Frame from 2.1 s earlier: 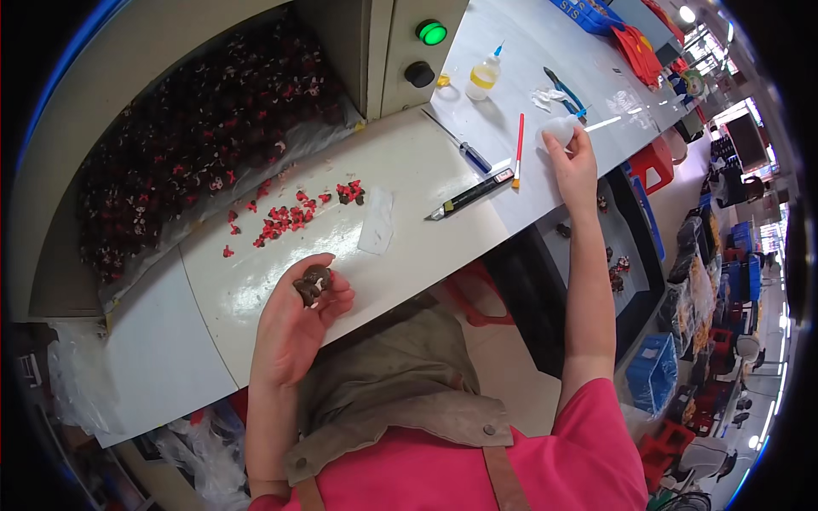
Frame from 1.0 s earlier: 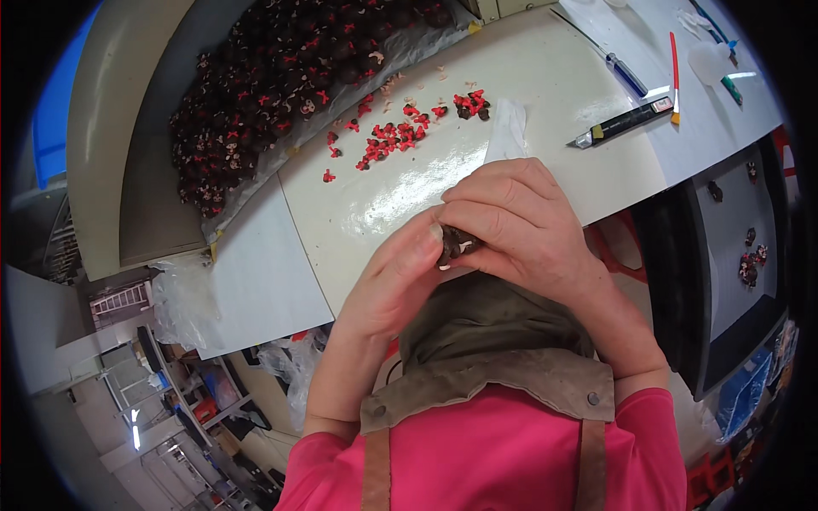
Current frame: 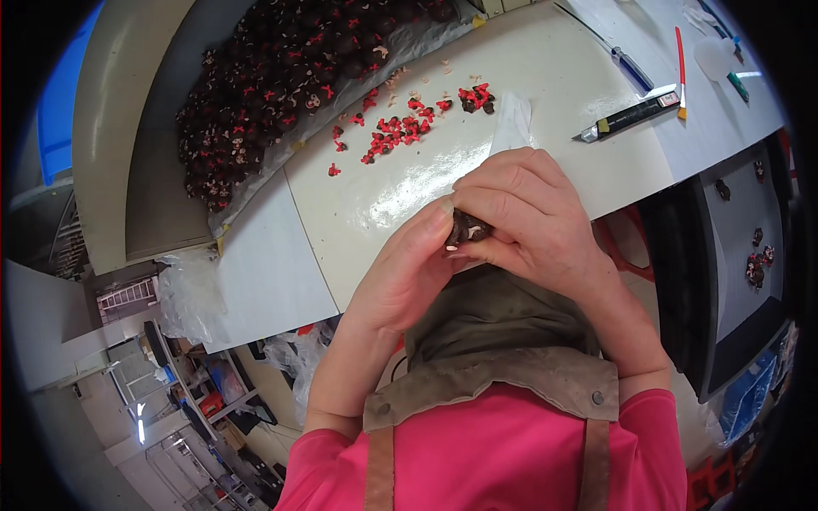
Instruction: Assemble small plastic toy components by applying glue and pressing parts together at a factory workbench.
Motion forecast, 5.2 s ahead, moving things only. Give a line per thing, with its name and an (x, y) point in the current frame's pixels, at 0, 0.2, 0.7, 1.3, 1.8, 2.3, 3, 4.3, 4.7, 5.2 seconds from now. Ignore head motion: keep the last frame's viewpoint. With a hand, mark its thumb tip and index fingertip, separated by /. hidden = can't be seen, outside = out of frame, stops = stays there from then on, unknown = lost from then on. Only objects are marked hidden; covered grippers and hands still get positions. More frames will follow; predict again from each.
brown monkey figurine with red bow: (468, 230) (465, 230) (468, 228) (472, 228) (472, 227) (473, 227) (475, 226) (482, 213) (477, 201) (484, 212)

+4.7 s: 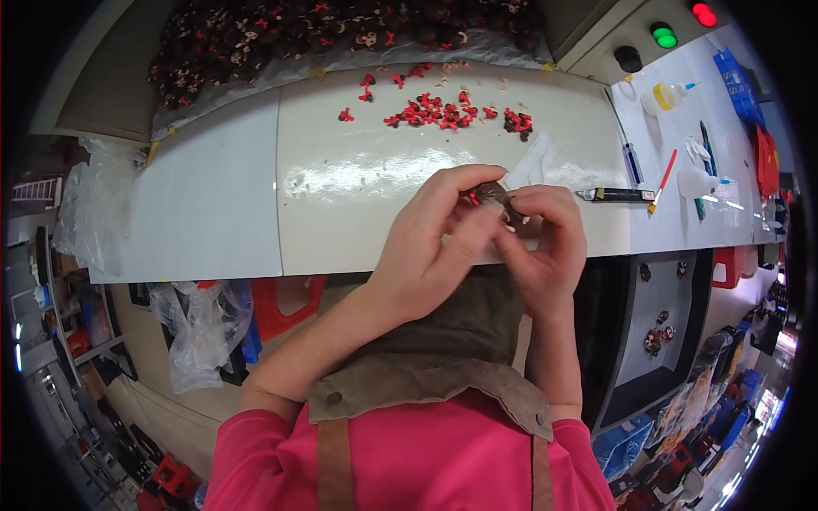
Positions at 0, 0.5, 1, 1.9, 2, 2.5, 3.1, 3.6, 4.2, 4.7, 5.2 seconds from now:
white glue bottle with blue needle tip: (695, 183) (695, 183) (695, 183) (695, 183) (695, 183) (695, 183) (695, 183) (695, 183) (695, 183) (702, 188) (620, 239)
brown monkey figurine with red bow: (496, 204) (501, 216) (496, 214) (500, 207) (501, 206) (506, 209) (506, 209) (510, 208) (461, 197) (502, 188) (463, 208)
left hand: (493, 220)/(492, 177) (476, 187)/(493, 194) (470, 177)/(491, 190) (474, 184)/(497, 174) (477, 186)/(500, 168) (486, 204)/(504, 172) (487, 205)/(510, 173) (484, 205)/(509, 172) (442, 200)/(461, 151) (475, 188)/(503, 149) (448, 193)/(490, 178)
right hand: (485, 230)/(516, 200) (480, 242)/(519, 213) (475, 245)/(510, 213) (473, 244)/(514, 211) (474, 241)/(515, 212) (476, 238)/(521, 212) (479, 234)/(517, 213) (484, 230)/(522, 214) (695, 247)/(714, 243) (691, 188)/(694, 176) (596, 280)/(633, 227)

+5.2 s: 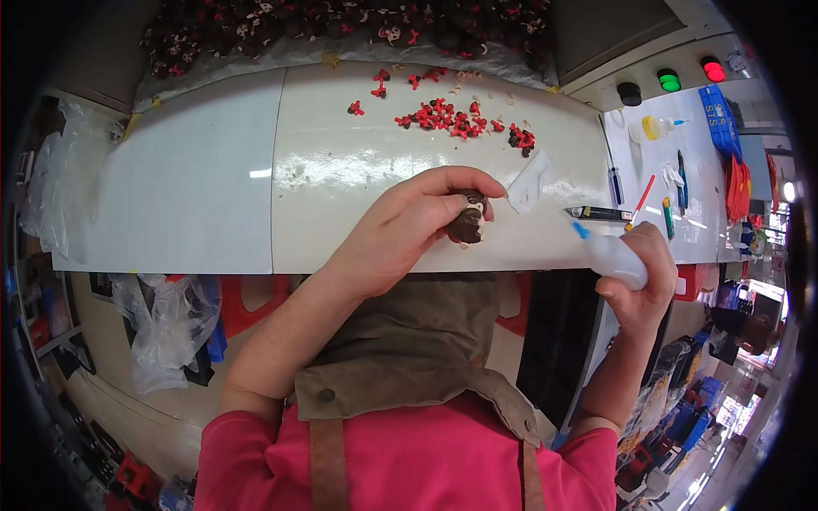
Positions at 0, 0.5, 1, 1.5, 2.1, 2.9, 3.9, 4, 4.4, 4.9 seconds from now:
white glue bottle with blue needle tip: (613, 258) (577, 253) (575, 250) (576, 263) (574, 262) (676, 209) (667, 211) stops
brown monkey figurine with red bow: (468, 218) (468, 225) (472, 224) (474, 223) (482, 226) (446, 183) (487, 220) (487, 221) (505, 224) (520, 217)
left hand: (458, 203)/(494, 192) (458, 209)/(493, 202) (464, 210)/(500, 201) (469, 209)/(505, 199) (471, 208)/(499, 197) (447, 173)/(455, 132) (492, 239)/(502, 178) (493, 239)/(502, 178) (509, 240)/(513, 184) (491, 209)/(495, 171)
right hand: (583, 291)/(615, 245) (550, 283)/(582, 242) (550, 279)/(583, 239) (559, 284)/(601, 254) (551, 284)/(587, 255) (664, 210)/(685, 214) (488, 228)/(508, 199) (489, 227)/(508, 199) (500, 237)/(530, 211) (505, 225)/(541, 199)

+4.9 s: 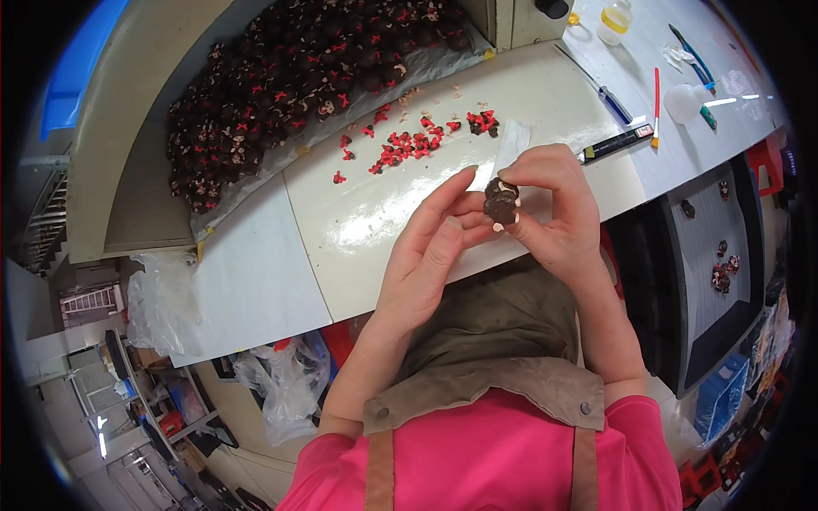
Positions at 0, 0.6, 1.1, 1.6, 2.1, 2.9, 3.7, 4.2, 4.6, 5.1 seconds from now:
brown monkey figurine with red bow: (501, 203) (501, 202) (495, 202) (491, 204) (476, 208) (478, 200) hidden hidden hidden hidden
left hand: (449, 216)/(465, 170) (425, 209)/(451, 200) (417, 200)/(442, 212) (426, 206)/(449, 182) (475, 231)/(468, 177) (450, 209)/(469, 178) (312, 64)/(304, 50) (461, 231)/(464, 191) (451, 221)/(464, 190) (459, 227)/(469, 193)
right hand: (495, 216)/(511, 175) (496, 215)/(510, 173) (491, 214)/(504, 174) (488, 215)/(501, 176) (486, 219)/(491, 185) (490, 217)/(497, 179) (702, 232)/(702, 223) (493, 244)/(491, 198) (483, 254)/(500, 221) (487, 260)/(501, 223)

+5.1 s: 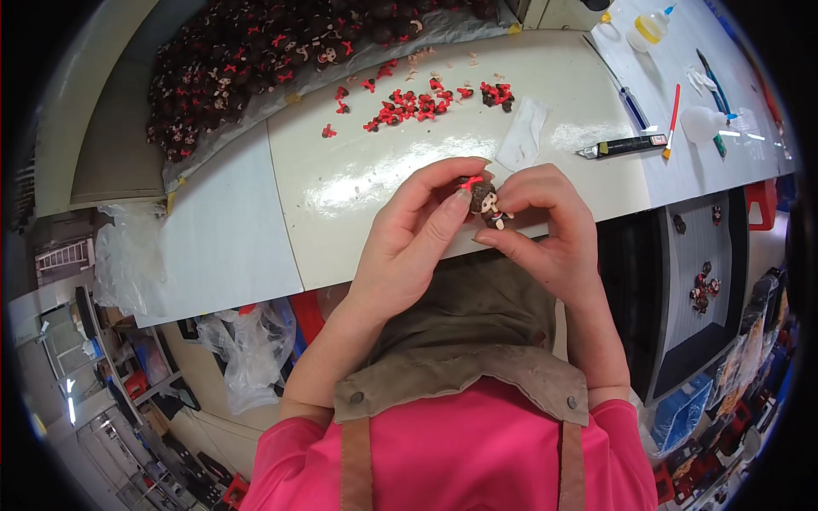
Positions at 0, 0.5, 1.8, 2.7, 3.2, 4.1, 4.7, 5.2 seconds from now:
brown monkey figurine with red bow: (487, 204) (484, 208) (476, 216) (476, 221) (480, 212) (469, 229) (460, 258) (476, 232)
left hand: (461, 199)/(475, 164) (464, 196)/(481, 168) (447, 191)/(481, 180) (456, 203)/(483, 184) (492, 255)/(487, 165) (490, 266)/(483, 195) (478, 304)/(474, 217) (502, 282)/(484, 186)
right hand: (483, 239)/(507, 201) (479, 250)/(504, 203) (473, 257)/(502, 214) (475, 250)/(495, 222) (487, 240)/(502, 206) (517, 247)/(519, 193) (712, 236)/(710, 199) (703, 116)/(712, 118)

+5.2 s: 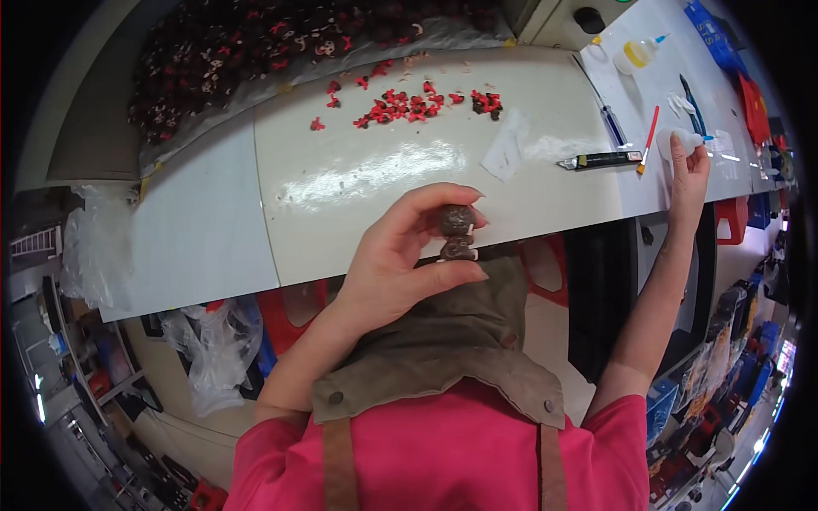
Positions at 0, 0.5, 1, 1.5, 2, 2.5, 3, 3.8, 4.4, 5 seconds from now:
white glue bottle with blue needle tip: (677, 143) (690, 178) (586, 273) (577, 267) (572, 266) (568, 282) (582, 269) (578, 282) (666, 217) (677, 143)
brown monkey figurine with red bow: (458, 234) (455, 237) (457, 239) (461, 244) (459, 247) (456, 261) (472, 252) (474, 261) (452, 226) (430, 203)
left hand: (482, 282)/(467, 190) (478, 289)/(467, 198) (478, 289)/(467, 199) (473, 290)/(470, 205) (468, 292)/(469, 209) (462, 304)/(468, 230) (482, 306)/(480, 221) (480, 298)/(482, 241) (470, 255)/(476, 221) (417, 207)/(444, 186)
right hand: (677, 137)/(687, 139) (676, 184)/(679, 161) (562, 321)/(595, 248) (557, 315)/(587, 246) (552, 313)/(583, 250) (544, 325)/(581, 266) (559, 314)/(590, 251) (555, 335)/(591, 257) (669, 224)/(666, 191) (685, 146)/(706, 152)

